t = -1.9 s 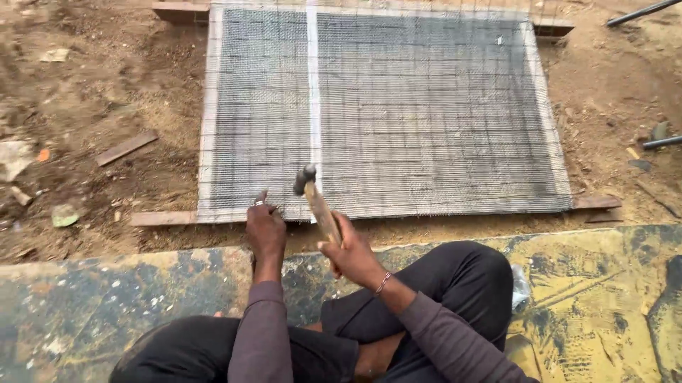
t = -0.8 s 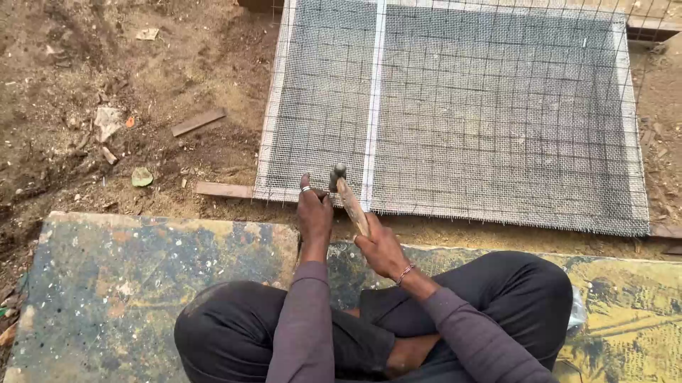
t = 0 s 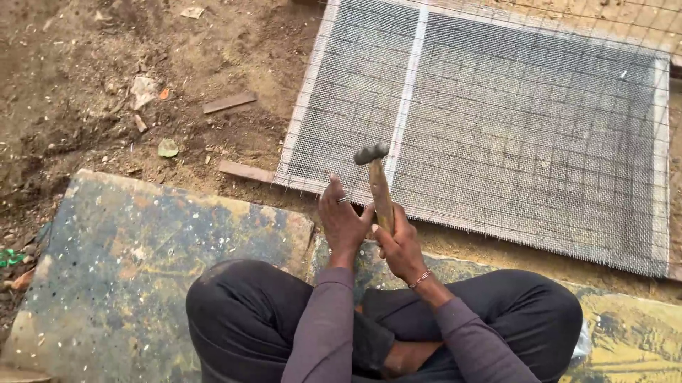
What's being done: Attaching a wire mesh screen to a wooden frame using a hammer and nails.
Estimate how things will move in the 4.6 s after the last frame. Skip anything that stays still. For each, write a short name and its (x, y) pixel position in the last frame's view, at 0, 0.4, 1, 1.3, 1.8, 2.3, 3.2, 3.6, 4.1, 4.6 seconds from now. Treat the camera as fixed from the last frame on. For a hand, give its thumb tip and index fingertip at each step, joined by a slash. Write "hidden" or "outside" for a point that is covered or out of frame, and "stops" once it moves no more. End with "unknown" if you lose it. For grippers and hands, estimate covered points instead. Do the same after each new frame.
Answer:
left hand: (373, 207)/(332, 176) (378, 215)/(331, 182) (373, 209)/(327, 183) (374, 207)/(331, 183) (377, 207)/(327, 182) (375, 212)/(330, 184) (354, 213)/(330, 180) (351, 216)/(326, 183) (352, 216)/(326, 182) (323, 215)/(297, 206)
right hand: (375, 226)/(380, 202) (373, 222)/(375, 212) (377, 216)/(377, 211) (375, 218)/(381, 212) (375, 221)/(379, 213) (379, 220)/(382, 217) (376, 216)/(380, 218) (375, 220)/(380, 220) (388, 215)/(391, 214) (384, 232)/(389, 219)

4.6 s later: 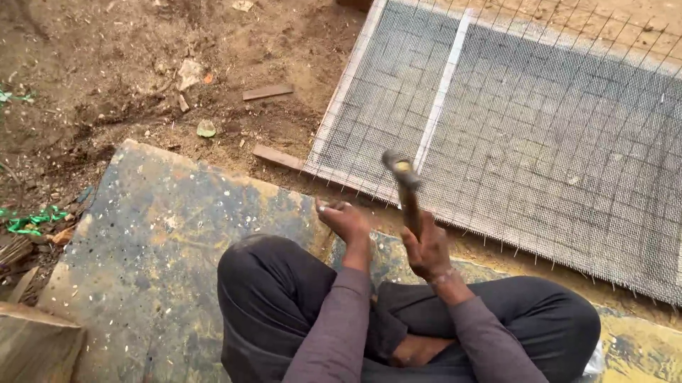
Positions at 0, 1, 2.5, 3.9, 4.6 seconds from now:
ball-peen hammer with wooden handle: (407, 196) (380, 261) (370, 277) stops
left hand: (343, 207)/(319, 195) (355, 174)/(340, 158) (455, 229)/(455, 231) stops
right hand: (405, 228)/(411, 217) (398, 279)/(400, 259) (584, 361)/(589, 362) (552, 279)/(554, 278) (570, 269)/(570, 269)

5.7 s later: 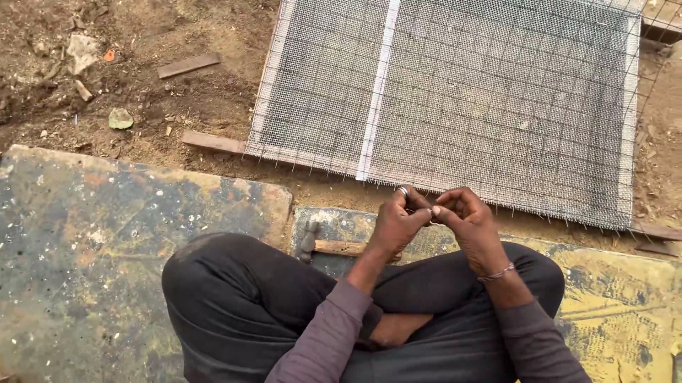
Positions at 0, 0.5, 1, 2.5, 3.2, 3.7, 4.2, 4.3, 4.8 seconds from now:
ball-peen hammer with wooden handle: (339, 248) (339, 248) (347, 246) (417, 159) stops
left hand: (431, 206)/(424, 206) (376, 191)/(380, 186) (379, 175)/(374, 175) (396, 181)/(400, 177) (395, 182)/(402, 175) (399, 181)/(400, 178) (396, 182)/(397, 179) (396, 183)/(397, 179) (392, 179)/(397, 166)
right hand: (437, 209)/(438, 201) (390, 245)/(393, 228) (363, 261)/(363, 238) (416, 186)/(437, 182) stops

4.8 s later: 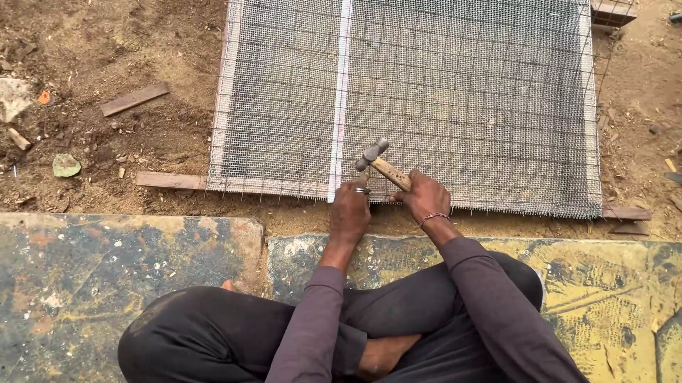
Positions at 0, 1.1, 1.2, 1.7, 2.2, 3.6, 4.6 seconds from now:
ball-peen hammer with wooden handle: (389, 171) (393, 225) (392, 224) (398, 222) (393, 222) (391, 215) (386, 217)
left hand: (362, 193)/(366, 179) (361, 195)/(367, 180) (362, 197)/(368, 180) (366, 199)/(370, 181) (363, 194)/(368, 179) (354, 191)/(351, 174) (353, 190)/(352, 180)
right hand: (392, 196)/(412, 194) (376, 244)/(379, 238) (375, 244)/(377, 238) (375, 242)/(374, 241) (376, 236)/(376, 241) (373, 236)/(379, 222) (376, 226)/(380, 228)

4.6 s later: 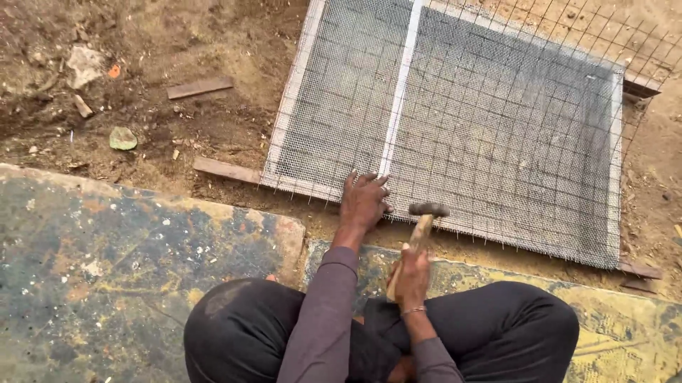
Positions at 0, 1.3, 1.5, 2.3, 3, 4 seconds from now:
ball-peen hammer with wooden handle: (417, 238) (423, 235) (417, 235) (433, 228) (415, 272) (377, 308)
left hand: (388, 207)/(388, 197) (392, 209)/(389, 196) (391, 210)/(387, 198) (389, 208)/(387, 196) (389, 206)/(384, 191) (413, 227)/(411, 207)
right hand: (410, 245)/(410, 248) (410, 248)/(429, 241) (412, 251)/(428, 251) (422, 242)/(422, 246) (414, 304)/(421, 279) (532, 335)/(539, 331)

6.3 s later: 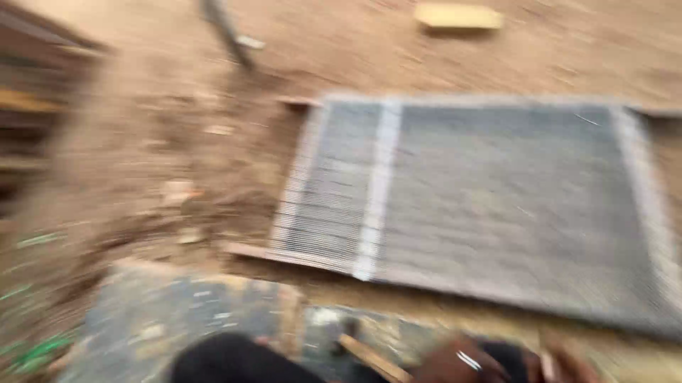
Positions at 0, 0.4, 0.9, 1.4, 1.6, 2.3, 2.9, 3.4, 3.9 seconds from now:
left hand: (455, 334)/(461, 330) (387, 320)/(395, 308) (344, 274)/(345, 268) (369, 266)/(366, 263) (412, 275)/(413, 273) (434, 259)/(434, 255) (433, 267)/(437, 266) (431, 265)/(438, 254) (427, 266)/(440, 250)
right hand: (559, 357)/(558, 341) (517, 272)/(530, 253) (500, 273)/(515, 256) (510, 268)/(520, 266) (513, 266)/(522, 259) (509, 264)/(520, 258) (508, 266)/(519, 258) stops

